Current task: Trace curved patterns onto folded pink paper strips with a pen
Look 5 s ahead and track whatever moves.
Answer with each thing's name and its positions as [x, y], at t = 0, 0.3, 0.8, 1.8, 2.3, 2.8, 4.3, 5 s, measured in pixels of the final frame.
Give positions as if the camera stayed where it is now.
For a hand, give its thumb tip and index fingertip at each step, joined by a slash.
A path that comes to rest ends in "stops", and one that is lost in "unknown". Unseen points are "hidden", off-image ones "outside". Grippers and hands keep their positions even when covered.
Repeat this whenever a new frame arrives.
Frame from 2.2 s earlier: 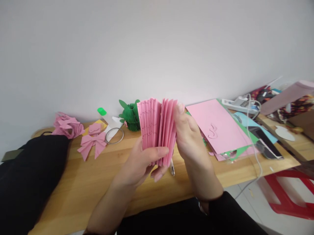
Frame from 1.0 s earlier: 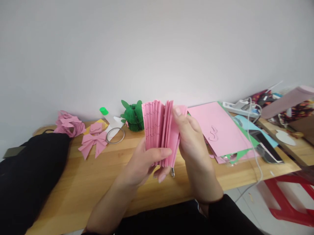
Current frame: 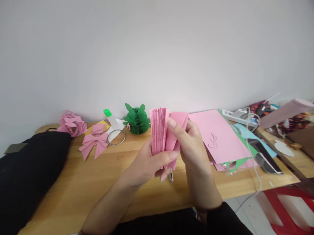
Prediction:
stack of folded pink paper strips: [166, 137] [165, 136] [164, 138] [169, 133] [168, 135] [210, 152] [172, 128] [171, 127]
left hand: [180, 153]/[172, 166] [178, 152]/[170, 161] [178, 154]/[170, 166] [182, 159]/[179, 153] unknown
right hand: [165, 116]/[167, 131] [167, 119]/[167, 130] [163, 124]/[166, 130] [156, 134]/[162, 124] [142, 164]/[152, 134] [180, 144]/[195, 146] [165, 124]/[169, 121] [165, 123]/[169, 120]

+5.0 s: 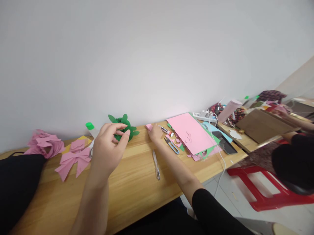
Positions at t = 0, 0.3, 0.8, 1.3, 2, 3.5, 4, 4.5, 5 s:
large pink paper sheet: [191, 132] [191, 132] [191, 132] [191, 132] [189, 133] [188, 130] [179, 142] [149, 180] [138, 172]
small curly pink paper cutout: [188, 137] [188, 137] [186, 137] [185, 138] [176, 143] stops
left hand: [127, 130]/[128, 128] [125, 130]/[127, 128] [126, 131]/[128, 129] [127, 131]/[128, 129] [127, 131]/[129, 130] [128, 132]/[130, 130] [145, 132]/[152, 148] [140, 160]/[142, 153] [131, 164]/[123, 156]
right hand: [148, 129]/[152, 126] [158, 125]/[162, 122] [182, 140]/[188, 130] [185, 140]/[185, 132] [176, 139]/[174, 137] [193, 133]/[195, 136] unknown

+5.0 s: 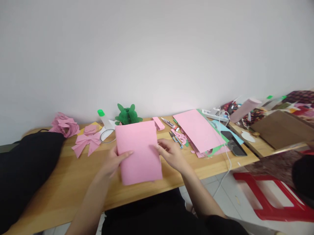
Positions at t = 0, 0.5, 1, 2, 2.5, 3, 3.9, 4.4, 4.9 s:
large pink paper sheet: [139, 152] [120, 160] [144, 165] [136, 174] [133, 176] [133, 176] [150, 168] [153, 165] [160, 169]
left hand: [135, 150]/[128, 143] [118, 159]/[110, 152] [140, 160]/[135, 154] [130, 178]/[124, 172] [130, 180]/[122, 176] [129, 180]/[123, 175] [121, 158]/[119, 144] [122, 143]/[119, 147] [123, 137]/[124, 139]
right hand: [154, 144]/[152, 147] [166, 152]/[160, 147] [165, 140]/[155, 145] [163, 142]/[161, 146] [163, 144]/[161, 149] [162, 144]/[160, 151] [171, 131]/[169, 138] [180, 127]/[178, 132] [185, 126]/[183, 131]

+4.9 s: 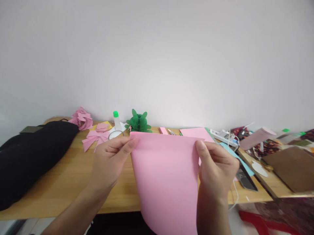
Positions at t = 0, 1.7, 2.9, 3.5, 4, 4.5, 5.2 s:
large pink paper sheet: [166, 180] [118, 190] [133, 187] [133, 187] [133, 189] stops
right hand: [196, 142]/[193, 146] [160, 190]/[157, 204] [159, 207]/[155, 222] [160, 211]/[158, 228] [153, 176]/[149, 166] [156, 177]/[157, 167] [159, 178]/[158, 169]

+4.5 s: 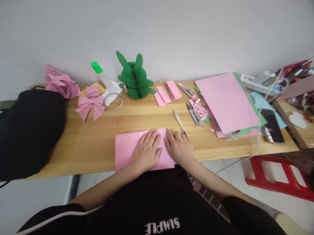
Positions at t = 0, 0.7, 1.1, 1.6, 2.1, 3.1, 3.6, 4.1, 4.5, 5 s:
large pink paper sheet: [144, 149] [144, 151] [146, 150] [147, 149] [147, 149] [155, 149] [145, 154] [151, 151] [153, 135] [150, 133]
left hand: [161, 147]/[160, 134] [162, 144]/[167, 133] [136, 146]/[136, 132] [123, 145]/[125, 133] [122, 146]/[123, 135] [125, 130]/[126, 133] [140, 136]/[136, 143] unknown
right hand: [166, 138]/[166, 129] [169, 139]/[168, 130] [167, 138]/[168, 129] [166, 137]/[170, 128] [168, 137]/[170, 128] [158, 129]/[155, 133] [163, 132]/[161, 137] [163, 139]/[172, 143] [171, 133]/[172, 137] [158, 144]/[159, 126]

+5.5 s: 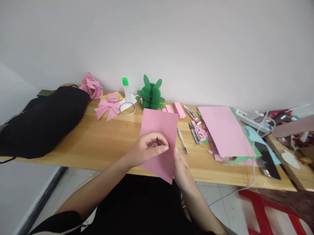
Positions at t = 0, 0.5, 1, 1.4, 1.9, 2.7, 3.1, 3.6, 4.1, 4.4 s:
large pink paper sheet: [159, 142] [161, 145] [146, 143] [144, 144] [145, 146] stops
slim white pen-shaped tool: [182, 140] [182, 140] [181, 137] [181, 134] [183, 132] hidden hidden hidden [186, 136] hidden
left hand: [169, 147]/[166, 147] [170, 148]/[160, 145] unknown
right hand: [172, 147]/[160, 137] [173, 144]/[158, 148] [180, 137]/[183, 146] [176, 131]/[177, 134] [180, 129]/[178, 125] [168, 124]/[172, 133] [168, 125]/[172, 134] [172, 126]/[174, 133] [185, 135]/[185, 134] [177, 130]/[178, 133]

